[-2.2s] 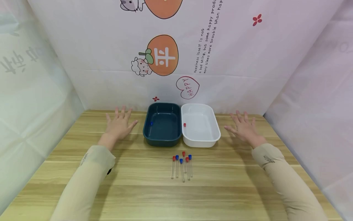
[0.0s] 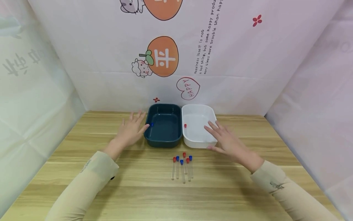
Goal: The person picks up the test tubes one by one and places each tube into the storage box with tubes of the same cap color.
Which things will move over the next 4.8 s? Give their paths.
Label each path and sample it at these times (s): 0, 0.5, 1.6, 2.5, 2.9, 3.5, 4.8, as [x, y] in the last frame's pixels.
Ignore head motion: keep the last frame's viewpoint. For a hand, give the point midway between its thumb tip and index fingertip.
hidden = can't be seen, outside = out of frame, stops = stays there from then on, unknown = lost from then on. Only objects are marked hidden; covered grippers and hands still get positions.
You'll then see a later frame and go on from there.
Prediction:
right hand: [209, 137] [201, 144] [195, 157] [194, 164] [193, 165] [193, 166] [196, 160]

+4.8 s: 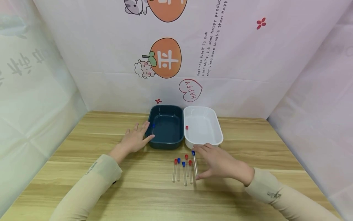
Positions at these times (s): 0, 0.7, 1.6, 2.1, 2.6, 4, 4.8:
blue-capped test tube: [195, 165] [188, 153] [175, 136] [169, 131] [166, 129] [160, 130] [158, 131]
right hand: [197, 163] [190, 151] [177, 136] [171, 130] [169, 128] [162, 129] [161, 130]

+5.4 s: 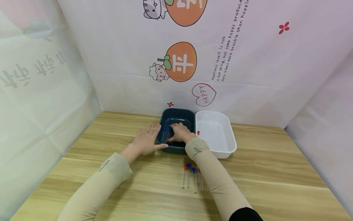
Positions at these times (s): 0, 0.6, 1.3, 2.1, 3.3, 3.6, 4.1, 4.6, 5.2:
right hand: [171, 133] [170, 134] [170, 133] [170, 126] [186, 133] [193, 139] [202, 153] [207, 165] [205, 176]

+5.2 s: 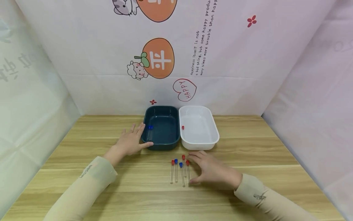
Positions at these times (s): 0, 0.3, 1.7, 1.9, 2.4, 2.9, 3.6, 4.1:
red-capped test tube: [189, 172] [189, 172] [189, 173] [190, 171] [192, 166] [196, 152] [198, 137] [197, 131]
right hand: [191, 169] [191, 170] [191, 172] [191, 170] [194, 164] [198, 151] [201, 136] [200, 131]

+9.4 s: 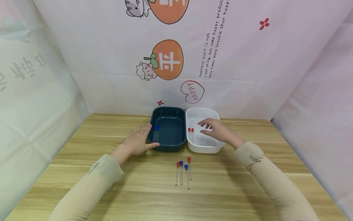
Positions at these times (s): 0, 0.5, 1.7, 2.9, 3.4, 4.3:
right hand: [203, 128] [205, 131] [195, 163] [192, 168] stops

